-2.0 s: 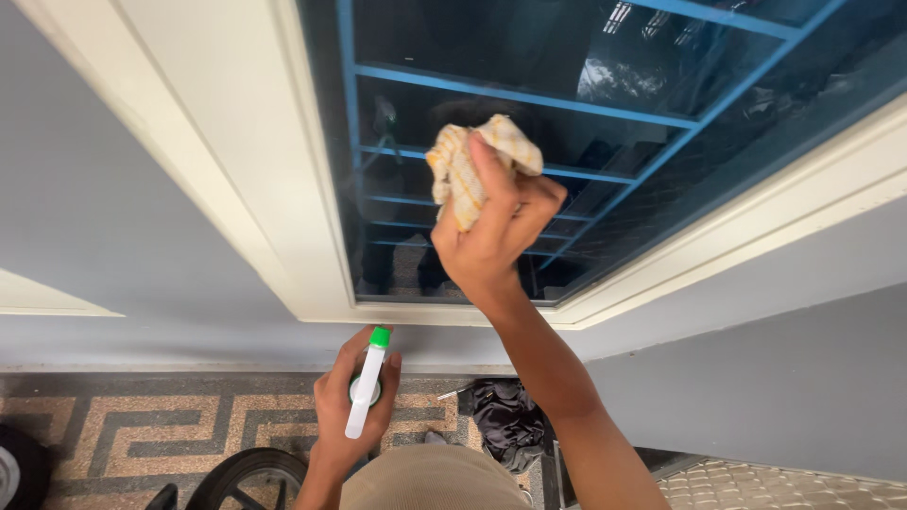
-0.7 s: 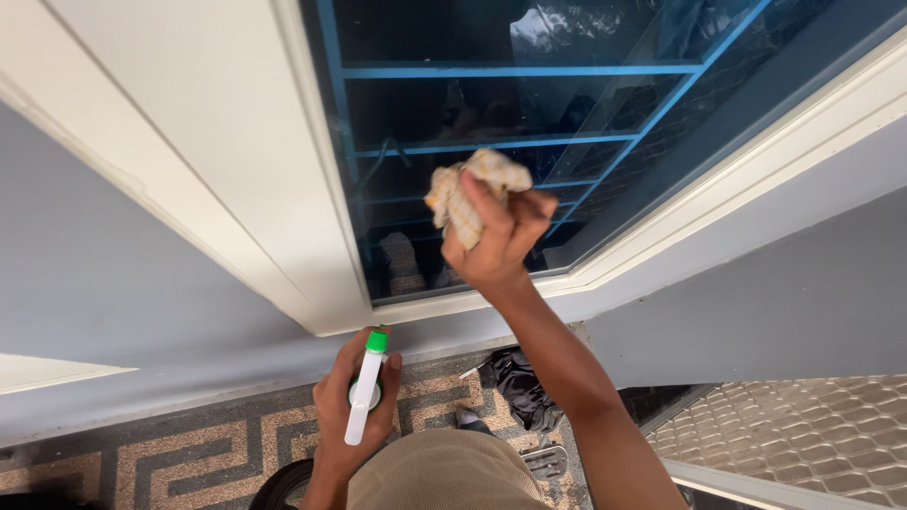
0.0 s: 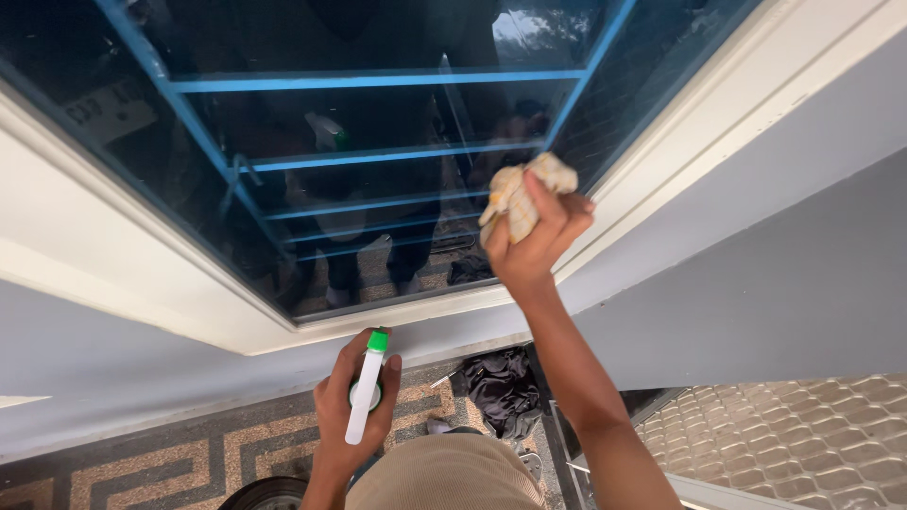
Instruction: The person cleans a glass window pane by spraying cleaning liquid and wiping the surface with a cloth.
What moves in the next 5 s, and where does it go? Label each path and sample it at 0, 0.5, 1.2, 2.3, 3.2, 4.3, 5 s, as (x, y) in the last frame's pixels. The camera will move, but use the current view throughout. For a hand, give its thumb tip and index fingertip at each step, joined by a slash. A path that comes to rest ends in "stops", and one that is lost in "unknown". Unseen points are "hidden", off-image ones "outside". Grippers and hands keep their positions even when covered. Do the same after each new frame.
white and yellow checked cloth: (524, 193) (559, 162) (523, 155) (290, 230) (281, 141) (555, 177) (456, 232)
white spray bottle with green nozzle: (366, 390) (417, 379) (415, 382) (247, 407) (243, 415) (421, 379) (393, 393)
left hand: (397, 362)/(378, 330) (443, 351)/(425, 319) (441, 352)/(421, 322) (285, 369)/(262, 342) (284, 378)/(263, 347) (449, 350)/(431, 319) (419, 359)/(398, 330)
right hand: (515, 209)/(536, 176) (547, 177)/(575, 144) (509, 163)/(533, 134) (295, 238)/(274, 219) (280, 151)/(265, 119) (542, 190)/(572, 158) (452, 241)/(453, 218)

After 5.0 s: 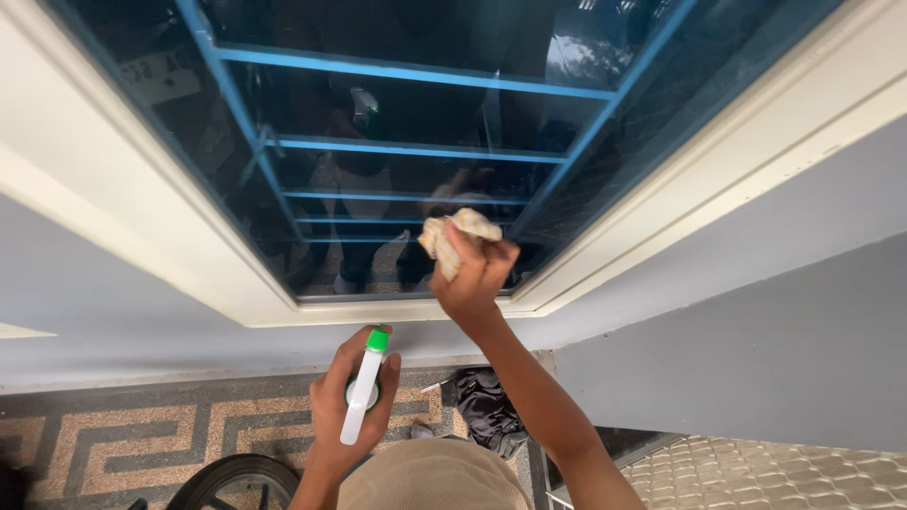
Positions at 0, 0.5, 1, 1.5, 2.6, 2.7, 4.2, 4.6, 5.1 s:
white and yellow checked cloth: (455, 238) (346, 149) (213, 206) (357, 198) (586, 195) (574, 211) (389, 332) (327, 328) (330, 300)
white spray bottle with green nozzle: (363, 390) (249, 405) (139, 416) (189, 408) (380, 396) (398, 398) (385, 399) (333, 390) (353, 353)
left hand: (395, 360)/(379, 327) (291, 371)/(272, 338) (190, 381)/(169, 348) (236, 376)/(221, 340) (416, 370)/(403, 336) (431, 371)/(418, 339) (418, 391)/(409, 342) (369, 375)/(352, 319) (388, 369)/(349, 293)
right hand: (450, 247)/(453, 224) (336, 161)/(338, 126) (218, 217)/(193, 196) (346, 208)/(353, 186) (570, 209)/(609, 179) (565, 223)/(594, 196) (428, 360)/(418, 314) (369, 401)/(377, 322) (338, 398)/(397, 311)

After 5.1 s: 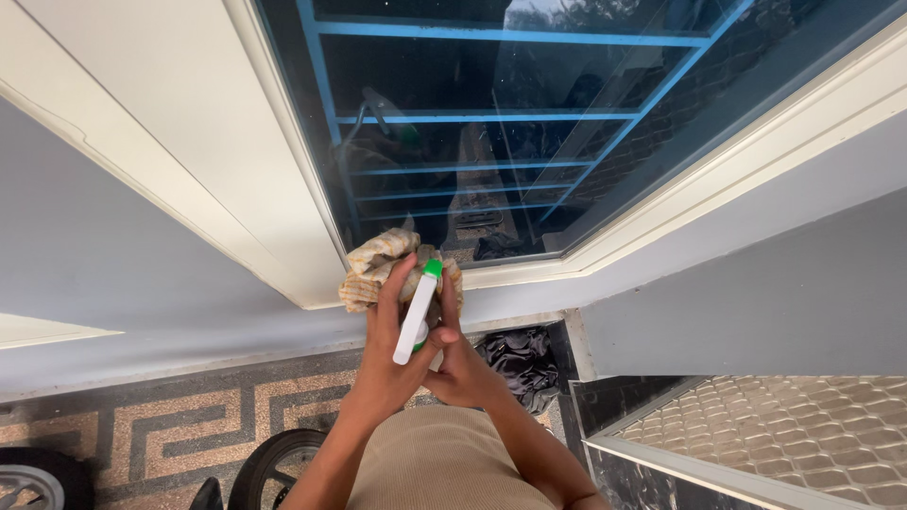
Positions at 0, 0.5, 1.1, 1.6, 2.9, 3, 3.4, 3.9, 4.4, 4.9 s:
white and yellow checked cloth: (387, 269) (382, 242) (372, 200) (408, 172) (564, 181) (564, 136) (500, 215) (621, 152) (672, 164) (616, 212)
white spray bottle with green nozzle: (415, 320) (468, 323) (474, 313) (477, 309) (633, 305) (628, 307) (601, 314) (637, 311) (680, 295) (681, 302)
left hand: (457, 331)/(409, 259) (445, 330)/(384, 234) (385, 233)/(352, 188) (398, 212)/(392, 164) (553, 199)/(552, 163) (567, 176)/(550, 133) (488, 230)/(491, 202) (589, 191)/(620, 140) (641, 204)/(676, 144) (595, 238)/(615, 199)
right hand: (400, 367)/(451, 276) (444, 338)/(476, 265) (453, 324)/(494, 249) (456, 310)/(501, 246) (607, 304)/(624, 247) (601, 305)/(620, 251) (577, 313)/(602, 253) (609, 308)/(632, 251) (650, 294)/(662, 237) (652, 303)/(659, 247)

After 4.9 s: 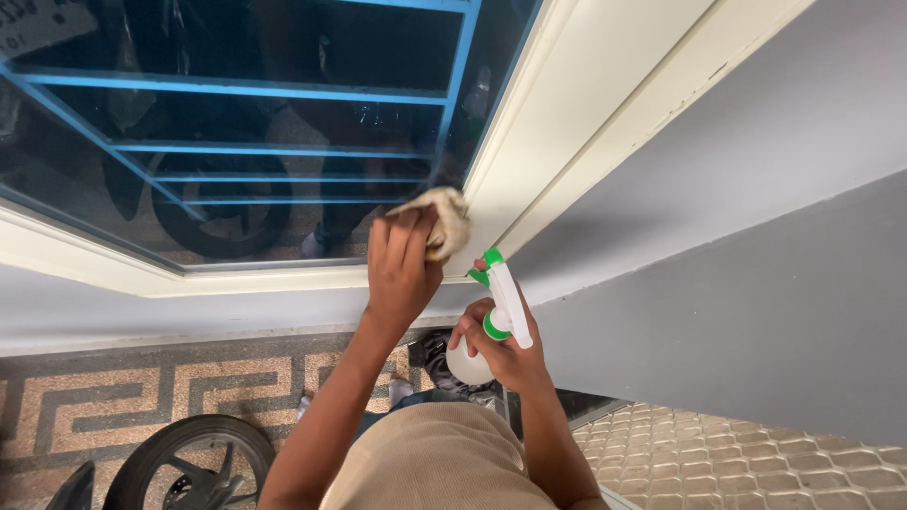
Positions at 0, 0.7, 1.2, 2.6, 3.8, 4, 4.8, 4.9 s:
white and yellow checked cloth: (439, 222) (438, 197) (418, 260) (256, 151) (110, 199) (114, 210) (226, 278) (234, 279)
white spray bottle with green nozzle: (493, 324) (495, 333) (482, 328) (409, 321) (282, 351) (266, 359) (252, 366) (251, 370)
left hand: (422, 248)/(432, 209) (421, 219)/(426, 179) (410, 277)/(417, 250) (260, 191)/(220, 140) (104, 237)/(68, 175) (110, 241)/(79, 186) (223, 296)/(215, 268) (230, 297)/(222, 271)
right hand: (465, 322)/(480, 264) (469, 328)/(487, 269) (452, 322)/(465, 271) (380, 319)/(389, 264) (252, 348)/(268, 290) (235, 356)/(259, 297) (223, 363)/(246, 306) (224, 362)/(244, 307)

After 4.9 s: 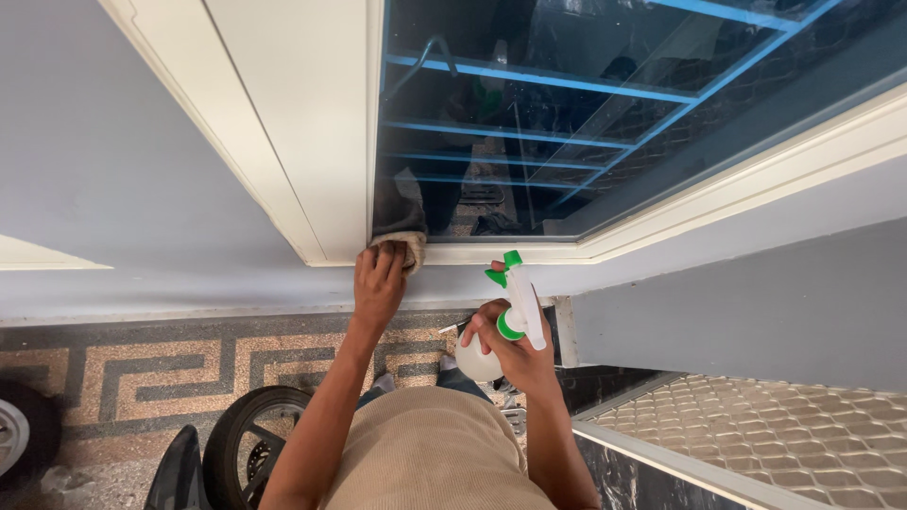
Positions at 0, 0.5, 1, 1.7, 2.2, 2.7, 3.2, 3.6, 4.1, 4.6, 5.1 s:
white and yellow checked cloth: (405, 248) (448, 246) (512, 248) (627, 220) (560, 232) (565, 220) (494, 214) (491, 193) (444, 191) (448, 190) (475, 102)
white spray bottle with green nozzle: (506, 323) (543, 325) (614, 319) (695, 307) (682, 308) (651, 311) (610, 306) (565, 307) (544, 314) (530, 318) (543, 309)
left hand: (397, 265)/(399, 240) (440, 264)/(450, 241) (503, 266)/(516, 245) (606, 242)/(631, 209) (554, 253)/(560, 224) (553, 241)/(564, 212) (493, 225)/(491, 201) (490, 211)/(481, 183) (446, 209)/(434, 178) (438, 211)/(440, 175) (462, 150)/(459, 80)
right hand: (478, 316)/(493, 266) (520, 319)/(537, 273) (585, 313)/(602, 262) (669, 302)/(681, 251) (653, 306)/(659, 256) (623, 312)/(624, 258) (581, 306)/(585, 253) (536, 307)/(542, 253) (514, 312)/(528, 259) (502, 313)/(518, 262) (514, 305)/(530, 254)

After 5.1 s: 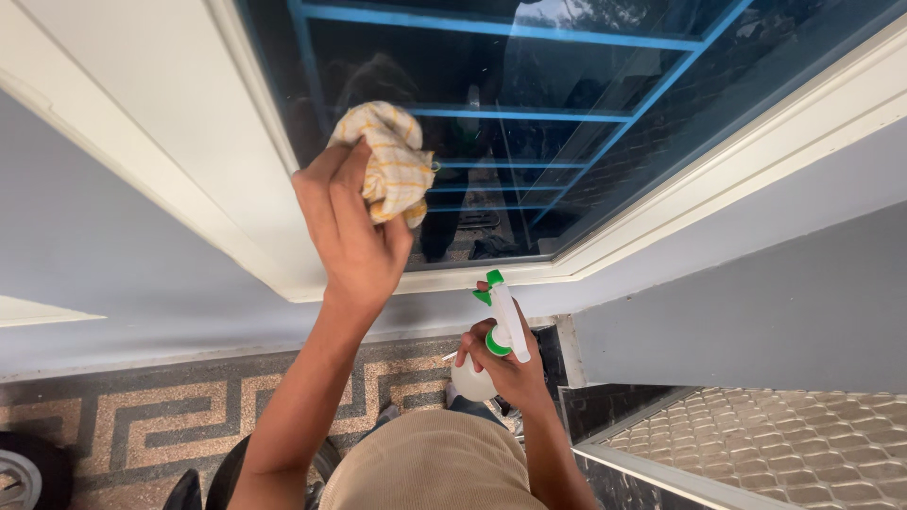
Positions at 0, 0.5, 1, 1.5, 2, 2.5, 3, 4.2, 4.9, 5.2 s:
white and yellow checked cloth: (387, 160) (504, 198) (616, 151) (703, 112) (701, 57) (502, 43) (381, 179) (387, 191) (387, 268) (390, 269)
white spray bottle with green nozzle: (495, 340) (576, 314) (648, 304) (656, 295) (641, 294) (592, 295) (513, 320) (493, 349) (506, 343) (510, 344)
left hand: (384, 202)/(363, 145) (486, 217)/(492, 179) (587, 188)/(610, 139) (658, 158)/(703, 94) (648, 119)/(707, 34) (484, 82)/(483, 29) (375, 202)/(360, 153) (382, 234)/(370, 183) (382, 289)/(376, 265) (389, 289)/(379, 264)
right hand: (466, 338)/(480, 287) (550, 305)/(566, 256) (621, 295)/(637, 248) (629, 291)/(636, 243) (614, 291)/(619, 242) (563, 295)/(566, 242) (484, 318)/(493, 268) (467, 343)/(482, 294) (479, 338)/(492, 289) (481, 338)/(494, 289)

